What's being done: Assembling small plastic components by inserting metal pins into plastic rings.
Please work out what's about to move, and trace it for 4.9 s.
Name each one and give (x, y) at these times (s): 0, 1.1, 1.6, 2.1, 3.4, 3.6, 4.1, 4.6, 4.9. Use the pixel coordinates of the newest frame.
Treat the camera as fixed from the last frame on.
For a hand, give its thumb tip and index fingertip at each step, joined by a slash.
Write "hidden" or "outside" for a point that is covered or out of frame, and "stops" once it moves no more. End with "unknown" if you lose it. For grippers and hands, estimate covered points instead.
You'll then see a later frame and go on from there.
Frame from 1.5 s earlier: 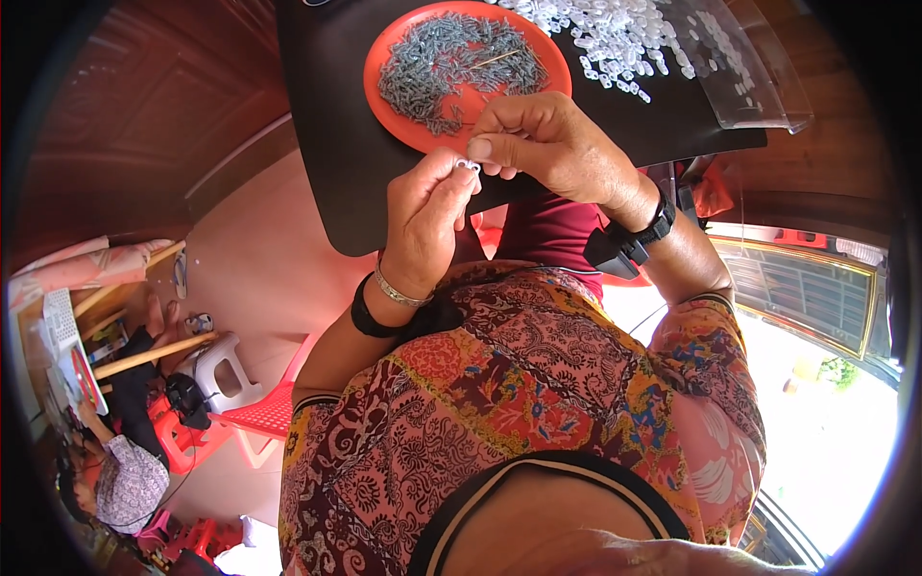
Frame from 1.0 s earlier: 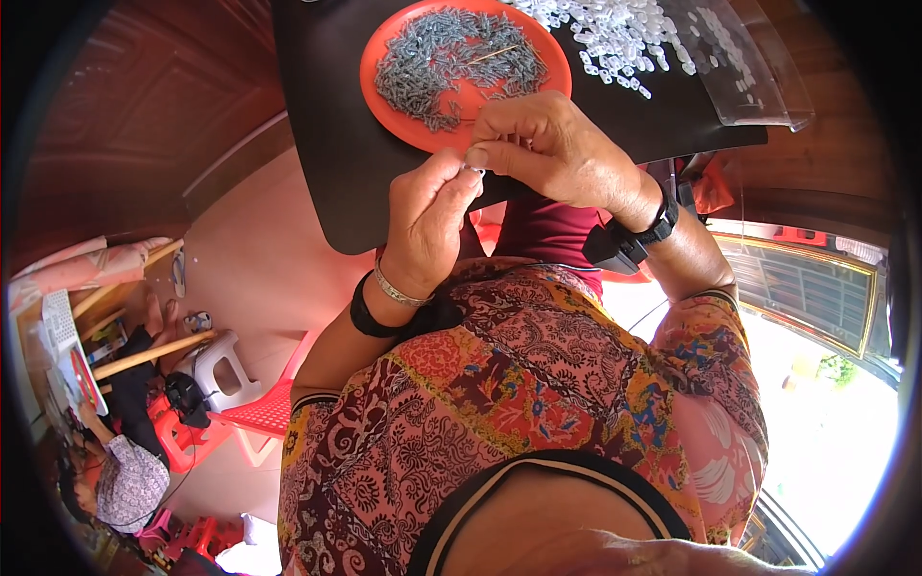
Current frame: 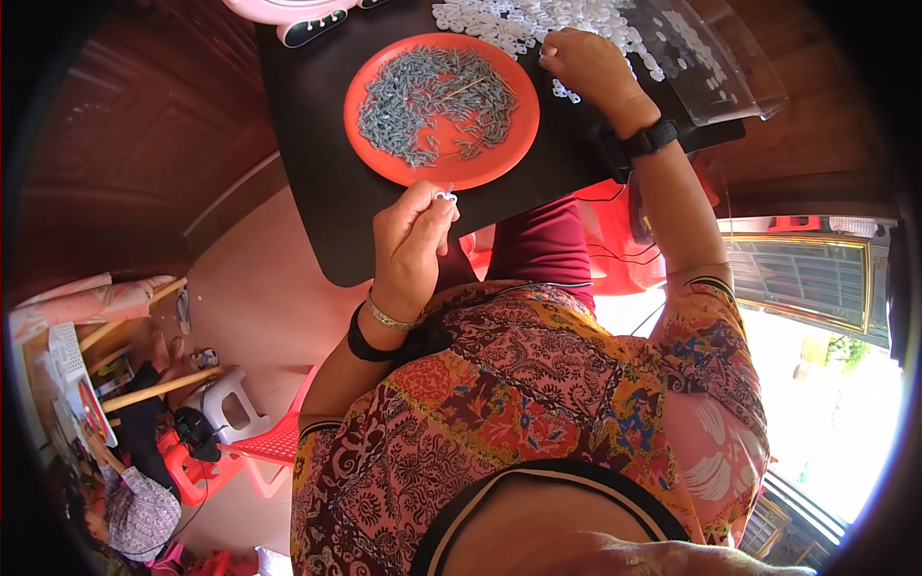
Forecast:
white plastic ring piece: (447, 197) (426, 197) (429, 196) (430, 198) (440, 191) hidden hidden hidden hidden
small metal pin: (449, 189) (427, 187) (430, 186) hidden hidden hidden hidden hidden hidden
white plastic ring piece: hidden (446, 167) (436, 170) (431, 183) (441, 183) hidden hidden hidden hidden
left hand: (444, 198)/(449, 221) (416, 198)/(440, 211) (424, 196)/(440, 210) (427, 196)/(434, 217) (420, 177)/(445, 198) (420, 177)/(444, 199) (415, 187)/(445, 199) (440, 196)/(462, 213) (446, 201)/(463, 215)
right hand: (547, 57)/(550, 52) (462, 168)/(450, 154) (456, 169)/(444, 155) (449, 184)/(435, 171) (442, 206)/(437, 169) (442, 208)/(437, 174) (443, 222)/(441, 192) (742, 7)/outside (572, 34)/(572, 27)

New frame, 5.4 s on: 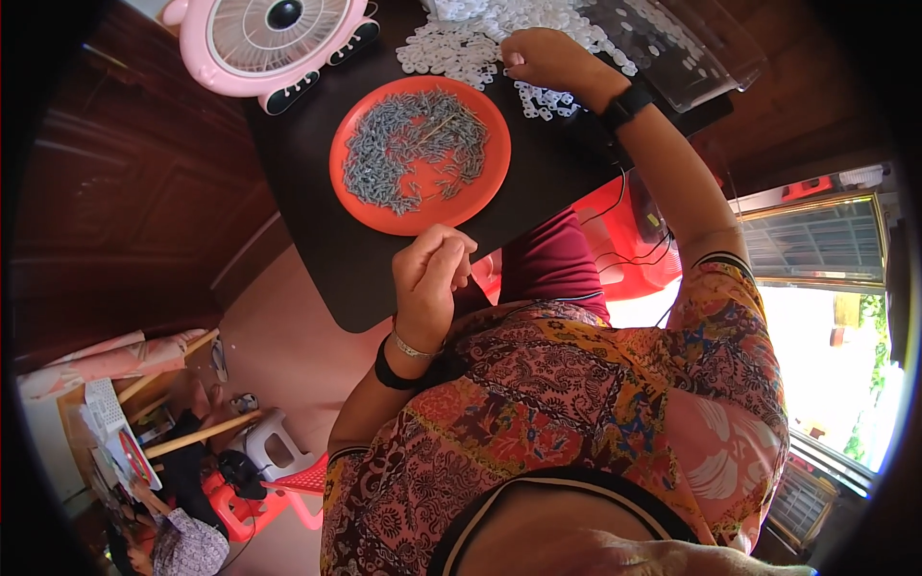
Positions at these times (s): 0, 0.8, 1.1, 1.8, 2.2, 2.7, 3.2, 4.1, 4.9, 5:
left hand: (452, 240)/(471, 251) (441, 244)/(456, 260) (440, 244)/(449, 260) (440, 236)/(451, 250) (436, 238)/(444, 250) (435, 238)/(445, 249) (436, 238)/(446, 249) (432, 238)/(439, 255) (442, 240)/(444, 260) (442, 240)/(444, 260)
right hand: (511, 66)/(513, 62) (468, 232)/(461, 224) (452, 158)/(456, 151) (455, 146)/(459, 138) (452, 192)/(447, 198) (433, 220)/(442, 225) (435, 219)/(444, 223) (467, 180)/(462, 172) (563, 79)/(567, 69) (564, 75)/(566, 65)

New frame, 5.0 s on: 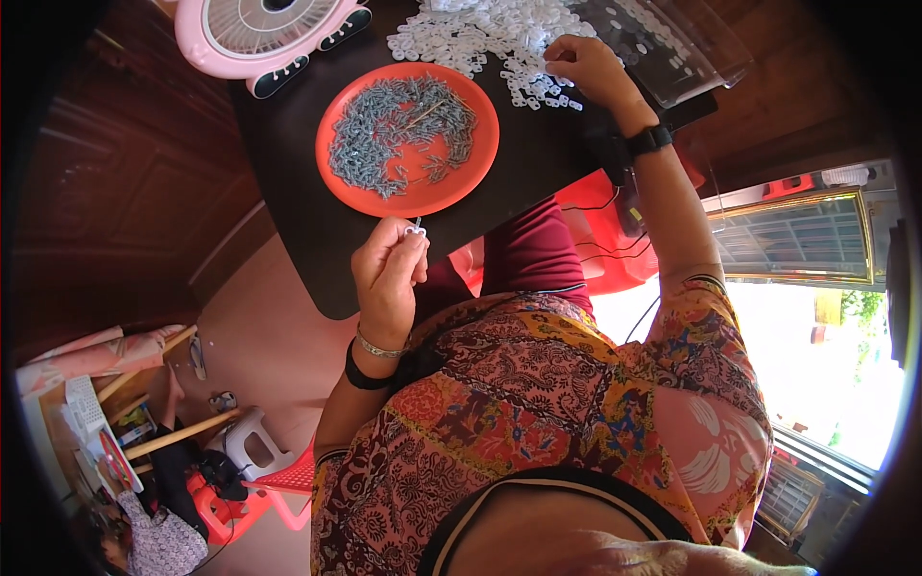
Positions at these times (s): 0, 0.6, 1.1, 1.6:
white plastic ring piece: (416, 232) (399, 230) (393, 233) (393, 243)
small metal pin: (418, 222) (400, 221) (393, 225) (393, 235)
white plastic ring piece: hidden (450, 147) (405, 216) (406, 223)
left hand: (416, 232)/(418, 254) (398, 232)/(405, 250) (388, 235)/(401, 245) (386, 245)/(402, 252)
right hand: (549, 67)/(551, 57) (460, 141)/(444, 133) (424, 214)/(402, 200) (422, 223)/(400, 208)

